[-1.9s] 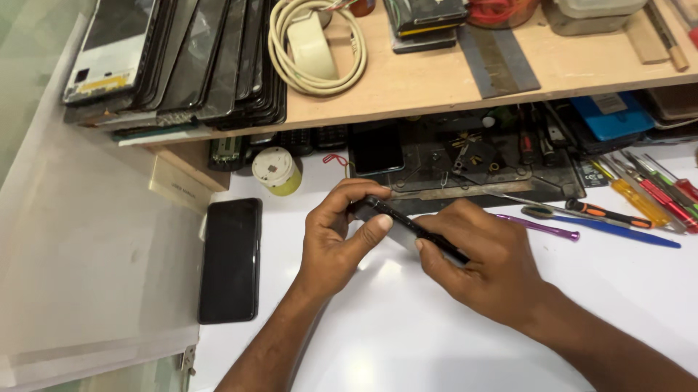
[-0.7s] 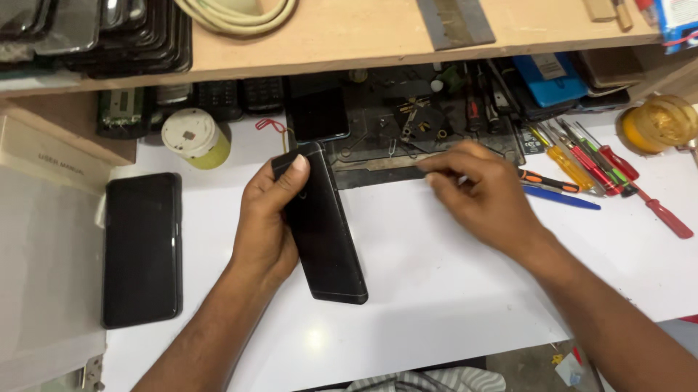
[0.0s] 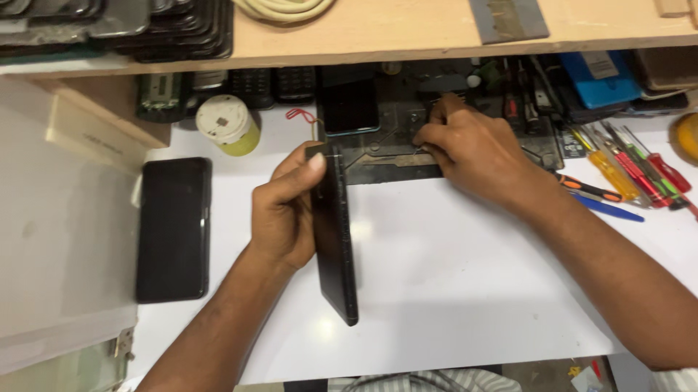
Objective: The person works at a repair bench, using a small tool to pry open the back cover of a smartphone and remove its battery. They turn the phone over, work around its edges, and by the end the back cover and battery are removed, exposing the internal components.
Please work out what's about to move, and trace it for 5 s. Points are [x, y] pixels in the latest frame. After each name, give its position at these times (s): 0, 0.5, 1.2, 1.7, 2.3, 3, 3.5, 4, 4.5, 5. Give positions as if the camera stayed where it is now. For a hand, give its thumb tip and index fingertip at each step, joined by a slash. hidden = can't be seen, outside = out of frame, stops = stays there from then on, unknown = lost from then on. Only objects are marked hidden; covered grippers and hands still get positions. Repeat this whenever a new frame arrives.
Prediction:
black smartphone with cracked screen: [334, 233] [346, 234] [357, 233] [358, 231] [358, 230] [365, 243] [364, 245] [366, 237] [365, 236] [372, 241]
SIM ejector pin with black loop: [420, 144] [417, 182] [400, 218] [402, 217] [413, 203] [415, 197] [408, 202] [419, 194] [414, 203] [417, 208]
left hand: [315, 159]/[337, 153] [334, 163]/[348, 163] [350, 176]/[343, 172] [363, 183]/[341, 176] [361, 176]/[343, 175] [357, 179]/[350, 184] [355, 185]/[347, 187] [358, 181]/[340, 187] [361, 186]/[333, 195] [370, 199]/[336, 203]
right hand: [432, 146]/[422, 139] [433, 189]/[426, 180] [415, 219]/[411, 210] [416, 224]/[409, 212] [416, 212]/[409, 198] [427, 195]/[411, 205] [420, 199]/[401, 209] [428, 196]/[418, 198] [415, 207]/[413, 203] [411, 208]/[420, 208]

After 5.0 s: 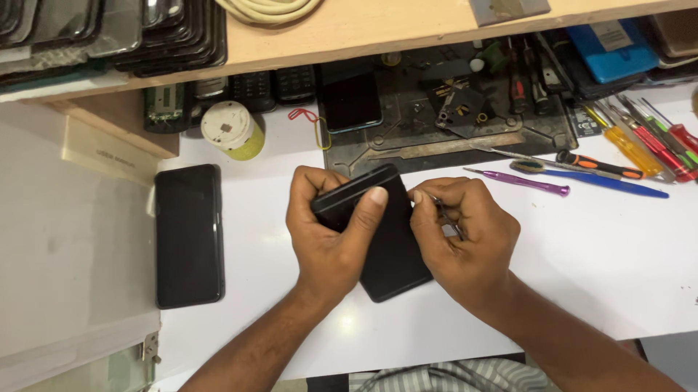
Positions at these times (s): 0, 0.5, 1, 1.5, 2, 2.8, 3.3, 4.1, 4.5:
black smartphone with cracked screen: [382, 234] [362, 215] [378, 175] [385, 189] [402, 182] [402, 192] [401, 200] [425, 150] [437, 190]
left hand: [377, 192]/[343, 199] [328, 154]/[323, 168] [330, 145]/[338, 142] [340, 165]/[380, 149] [367, 178]/[384, 158] [360, 174]/[372, 145] [363, 170]/[371, 142] [376, 187]/[366, 161] [406, 225]/[414, 177]
right hand: [420, 199]/[429, 198] [415, 196]/[426, 194] [401, 218]/[409, 207] [423, 182]/[410, 173] [442, 179]/[419, 184] [430, 232]/[433, 198] [425, 240]/[426, 200] [466, 149]/[455, 147] [460, 152]/[435, 160]

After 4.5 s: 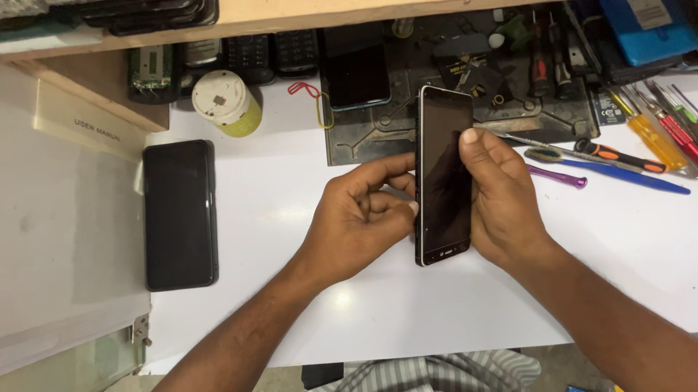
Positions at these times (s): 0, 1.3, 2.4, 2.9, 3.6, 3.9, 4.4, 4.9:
black smartphone with cracked screen: [445, 175] [445, 177] [415, 207] [409, 198] [383, 167] [380, 163] [364, 166] [356, 168]
long metal scalpel tool: [548, 147] [548, 147] [548, 147] [548, 147] [548, 147] [548, 147] [548, 147] [534, 142]
left hand: [411, 211]/[421, 160] [411, 210]/[409, 141] [392, 166]/[397, 129] [361, 143]/[374, 126] [317, 118]/[332, 99] [373, 147]/[377, 139] [377, 153]/[371, 139] [362, 143]/[365, 135]
right hand: [473, 134]/[444, 143] [474, 135]/[450, 145] [434, 172]/[419, 164] [449, 215]/[423, 179] [427, 237]/[412, 181] [406, 241]/[409, 173] [408, 245]/[399, 201] [552, 148]/[547, 134]

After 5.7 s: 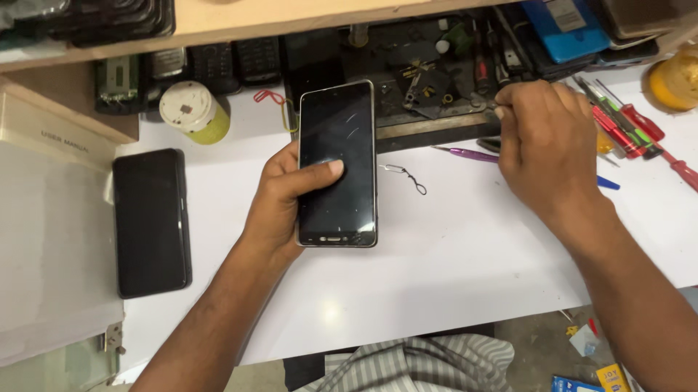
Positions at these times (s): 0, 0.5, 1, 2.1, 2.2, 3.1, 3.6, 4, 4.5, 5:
black smartphone with cracked screen: [337, 164] [319, 216] [312, 228] [312, 241] [313, 242] [305, 248] [306, 247] [306, 247] [315, 237] [278, 241]
long metal scalpel tool: [529, 157] [574, 179] [517, 268] [476, 324] [478, 324] [480, 331] [471, 348] [495, 317] [428, 224] [501, 181]
silver SIM tray: hidden hidden hidden hidden hidden hidden hidden [385, 251] [389, 255] [432, 217]
left hand: [338, 165]/[343, 143] [302, 216]/[341, 191] [319, 246]/[324, 182] [320, 253]/[322, 192] [319, 255]/[321, 193] [325, 262]/[328, 205] [328, 261]/[331, 206] [323, 257]/[328, 206] [334, 245]/[331, 221] [306, 251]/[300, 231]
right hand: [504, 107]/[504, 107] [513, 163]/[500, 133] [464, 256]/[447, 245] [429, 295]/[442, 285] [430, 291]/[439, 285] [420, 298]/[425, 291] [410, 293]/[420, 288] [430, 283]/[432, 274] [397, 255]/[395, 262] [454, 211]/[448, 216]

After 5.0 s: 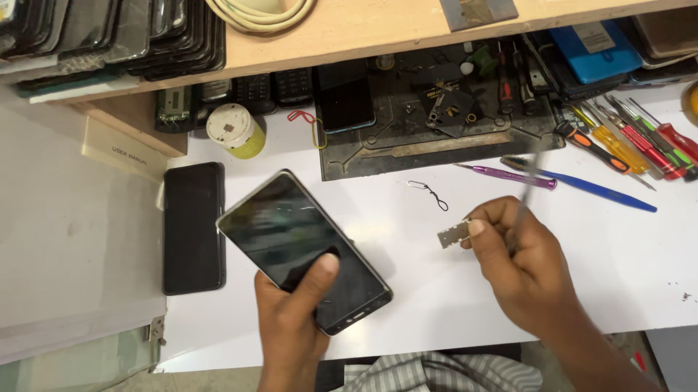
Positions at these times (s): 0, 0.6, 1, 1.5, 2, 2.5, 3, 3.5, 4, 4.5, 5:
black smartphone with cracked screen: [304, 252] [339, 253] [361, 249] [351, 224] [362, 210] [350, 232] [429, 249] [439, 291] stops
long metal scalpel tool: [523, 201] [455, 155] [467, 131] [466, 141] stops
silver SIM tray: [454, 234] [411, 221] stops
purple precision screwdriver: [509, 175] [509, 175] [509, 175] [509, 175] [509, 175] [525, 193] [543, 188] stops
left hand: [330, 262]/[326, 243] [337, 256]/[345, 227] [356, 250]/[360, 206] [343, 227]/[333, 196] [331, 243]/[316, 217] [354, 271]/[339, 230] [435, 284]/[413, 264] [395, 264]/[398, 204] [397, 265]/[397, 208] [385, 276]/[391, 215] [404, 298]/[388, 199]
right hand: [477, 229]/[471, 233] [468, 175]/[473, 167] [490, 148]/[499, 129] [400, 287]/[400, 266] [479, 214]/[489, 194] [526, 199]/[532, 187] [453, 228]/[425, 228] [458, 243]/[424, 278] [455, 246]/[427, 267] [457, 258]/[424, 262] [462, 250]/[427, 257]

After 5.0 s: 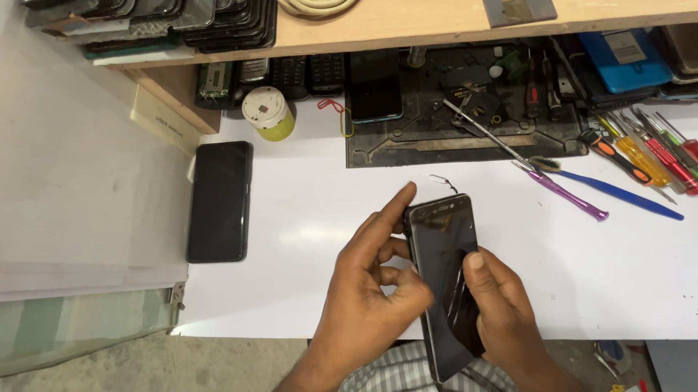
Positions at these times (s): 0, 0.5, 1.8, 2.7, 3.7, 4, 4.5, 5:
black smartphone with cracked screen: [448, 285] [472, 246] [473, 223] [469, 224] [440, 235] [421, 253] [409, 243] [417, 242]
left hand: [420, 285]/[412, 189] [437, 307]/[440, 233] [441, 301]/[451, 257] [444, 295]/[451, 254] [424, 245]/[413, 200] [414, 230]/[420, 207] [405, 224]/[388, 191] [413, 226]/[390, 191]
right hand: [478, 248]/[441, 253] [506, 229]/[464, 229] [504, 215]/[468, 226] [496, 215]/[464, 228] [464, 212]/[440, 235] [443, 228]/[417, 249] [433, 273]/[415, 247] [437, 270]/[416, 249]

